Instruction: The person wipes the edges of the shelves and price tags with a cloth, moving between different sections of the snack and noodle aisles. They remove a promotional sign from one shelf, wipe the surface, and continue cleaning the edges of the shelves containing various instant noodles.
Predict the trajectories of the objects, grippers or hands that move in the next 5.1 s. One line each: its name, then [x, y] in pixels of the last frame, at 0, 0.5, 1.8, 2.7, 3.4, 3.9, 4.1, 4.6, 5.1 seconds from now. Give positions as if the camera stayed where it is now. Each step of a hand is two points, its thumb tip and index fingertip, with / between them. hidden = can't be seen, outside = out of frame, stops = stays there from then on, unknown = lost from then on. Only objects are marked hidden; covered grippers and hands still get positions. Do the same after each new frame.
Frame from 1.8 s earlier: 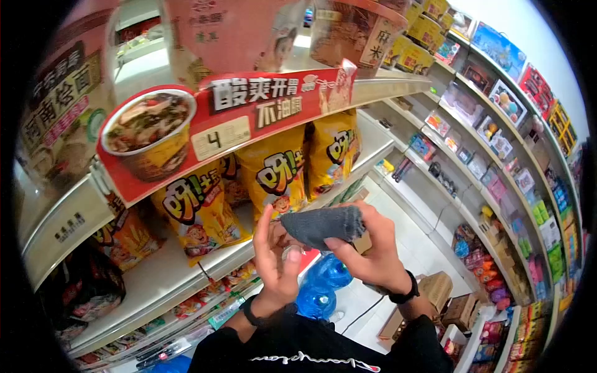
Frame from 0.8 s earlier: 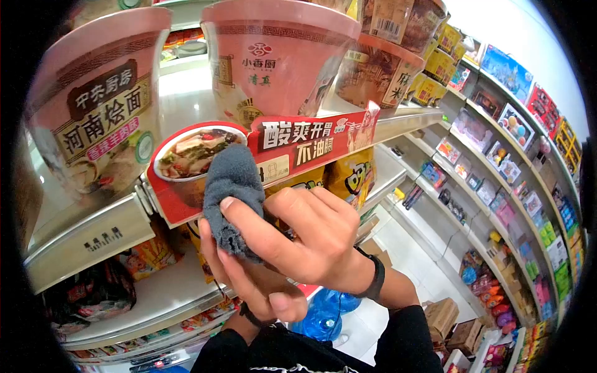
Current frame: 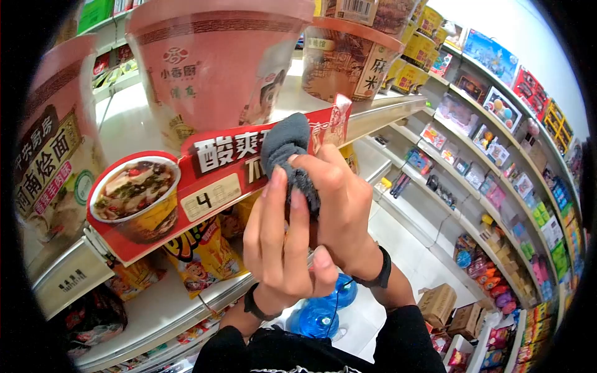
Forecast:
dark gray cloth: [287, 154] [351, 124] [242, 237] [263, 211] [282, 185] [297, 167] [293, 170] [292, 176] [313, 170]
left hand: [321, 247]/[294, 189] [371, 202]/[362, 154] [267, 317]/[198, 276] [287, 246]/[241, 182] [305, 230]/[293, 165] [320, 213]/[315, 151] [335, 209]/[318, 151] [339, 173]/[310, 143] [346, 193]/[337, 139]
right hand: [288, 187]/[291, 159] [354, 148]/[362, 126] [246, 244]/[262, 163] [285, 207]/[271, 155] [303, 219]/[322, 130] [311, 204]/[316, 136] [313, 200]/[312, 161] [320, 187]/[311, 160] [321, 199]/[318, 147]

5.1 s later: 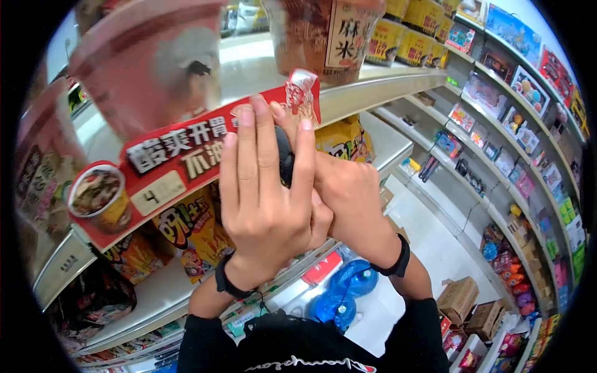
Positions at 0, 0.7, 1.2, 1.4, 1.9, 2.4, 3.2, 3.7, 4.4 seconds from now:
dark gray cloth: [285, 157] [327, 88] [346, 113] [344, 117] [309, 91] [349, 86] [397, 78] [462, 72] [469, 187]
red promotional sign: [194, 157] [196, 144] [196, 149] [197, 147] [197, 147] [243, 125] [329, 96] [395, 65] [424, 173]
left hand: [313, 184]/[299, 120] [81, 214]/[70, 172] [95, 206]/[75, 185] [114, 228]/[92, 207] [104, 193]/[88, 186] [156, 150]/[146, 139] [299, 90]/[298, 87] [392, 73]/[394, 61] [431, 189]/[430, 184]
right hand: [297, 189]/[288, 131] [320, 108]/[318, 76] [336, 138]/[338, 95] [337, 145]/[343, 96] [317, 111]/[312, 73] [365, 94]/[351, 68] [405, 90]/[400, 66] [463, 84]/[467, 60] [468, 193]/[469, 174]

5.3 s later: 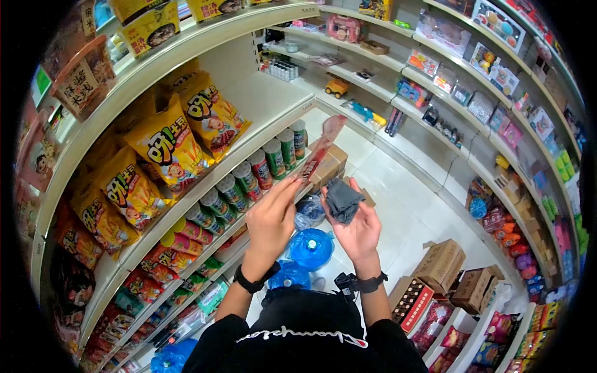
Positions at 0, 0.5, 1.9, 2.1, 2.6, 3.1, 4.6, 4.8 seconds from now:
dark gray cloth: [342, 200] [328, 217] [382, 182] [375, 185] [390, 209] [397, 245] [385, 239] [388, 240]
red promotional sign: [315, 157] [339, 178] [351, 224] [349, 225] [362, 229] [370, 259] [361, 254] [363, 255]
left hand: [291, 199]/[299, 181] [312, 203]/[310, 193] [340, 227]/[341, 214] [340, 227]/[339, 216] [348, 238]/[347, 232] [356, 264]/[352, 261] stops
right hand: [363, 201]/[348, 178] [329, 231]/[326, 216] [382, 218]/[378, 197] [376, 217]/[374, 201] [397, 206]/[409, 189] [399, 244]/[400, 228] [382, 233]/[382, 225] [385, 235]/[385, 228]

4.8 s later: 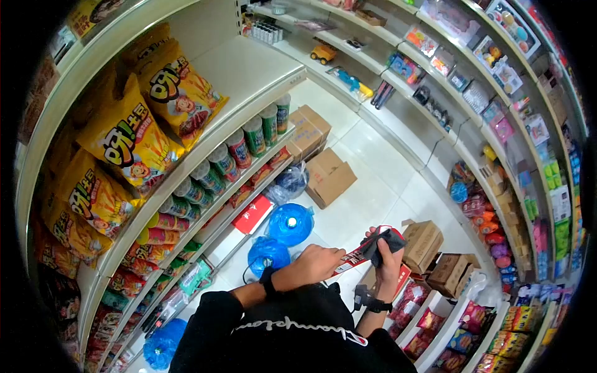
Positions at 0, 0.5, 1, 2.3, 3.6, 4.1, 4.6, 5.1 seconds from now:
dark gray cloth: [381, 244] [381, 252] [398, 251] [376, 228] [362, 220] [356, 223] [311, 238] [366, 232]
red promotional sign: [354, 257] [355, 260] [365, 262] [351, 241] [366, 211] [373, 206] [361, 193] [359, 224]
left hand: [341, 265]/[338, 258] [339, 266]/[336, 260] [343, 265]/[346, 259] [330, 250]/[330, 240] [294, 228]/[302, 216] [296, 225]/[301, 213] [284, 232]/[287, 226] [288, 245]/[291, 237]
right hand: [379, 240]/[378, 230] [383, 243]/[379, 236] [402, 244]/[399, 234] [379, 220]/[374, 204] [374, 211]/[372, 192] [365, 214]/[363, 193] [299, 231]/[298, 213] [372, 222]/[371, 210]

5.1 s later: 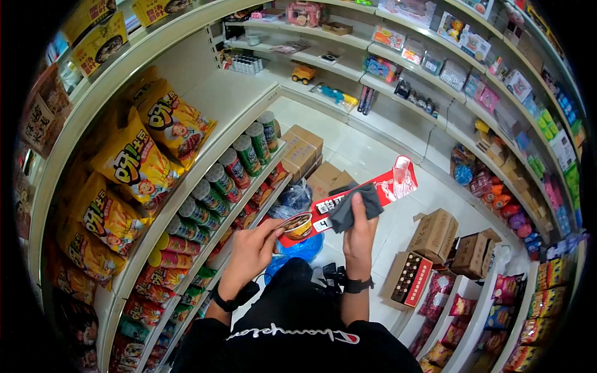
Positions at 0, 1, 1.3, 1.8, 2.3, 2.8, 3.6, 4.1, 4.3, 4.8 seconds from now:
dark gray cloth: [354, 207] [349, 218] [341, 218] [354, 212] [356, 213] [376, 205] [348, 215] [257, 249] [236, 239] [48, 227]
red promotional sign: [343, 200] [286, 228] [283, 225] [294, 224] [298, 219] [301, 189] [284, 222] [240, 253] [219, 245] [60, 231]
left hand: [281, 230]/[283, 223] [226, 231]/[236, 221] [226, 229]/[235, 220] [240, 219]/[244, 213] [250, 214]/[262, 208] [251, 195]/[261, 192] [238, 225]/[250, 215] [229, 247]/[236, 233] [155, 252]/[151, 235] [44, 254]/[30, 236]
right hand: [356, 195]/[354, 186] [342, 216]/[343, 202] [335, 212]/[335, 205] [347, 204]/[346, 198] [351, 206]/[351, 198] [379, 194]/[377, 186] [338, 207]/[344, 196] [247, 256]/[244, 238] [226, 250]/[228, 236] [51, 229]/[55, 204]

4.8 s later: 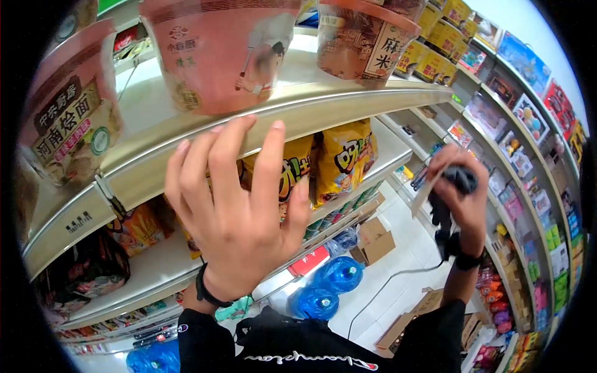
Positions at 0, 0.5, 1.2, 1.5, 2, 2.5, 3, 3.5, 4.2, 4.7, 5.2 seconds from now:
dark gray cloth: [455, 185] [405, 90] [390, 78] [397, 75] [387, 80] [384, 73] [370, 77] [372, 71] [405, 79] [425, 88] [420, 102]
red promotional sign: [427, 189] [360, 83] [351, 76] [355, 72] [345, 78] [342, 76] [334, 90] [340, 93] [364, 93] [362, 89] [362, 96]
left hand: [285, 178]/[274, 125] [281, 147]/[261, 114] [297, 136]/[282, 120] [281, 138]/[265, 110] [288, 143]/[272, 119] [286, 124]/[267, 111] [290, 125]/[268, 116] [289, 123]/[267, 114] [303, 124]/[269, 120] [299, 126]/[271, 119] [295, 130]/[269, 121]
right hand: [434, 182]/[435, 166] [376, 87]/[388, 67] [364, 75]/[374, 55] [369, 72]/[380, 52] [366, 75]/[371, 55] [366, 74]/[368, 50] [344, 86]/[346, 58] [349, 74]/[354, 55] [386, 77]/[390, 62] [418, 85]/[413, 67] [421, 105]/[410, 85]

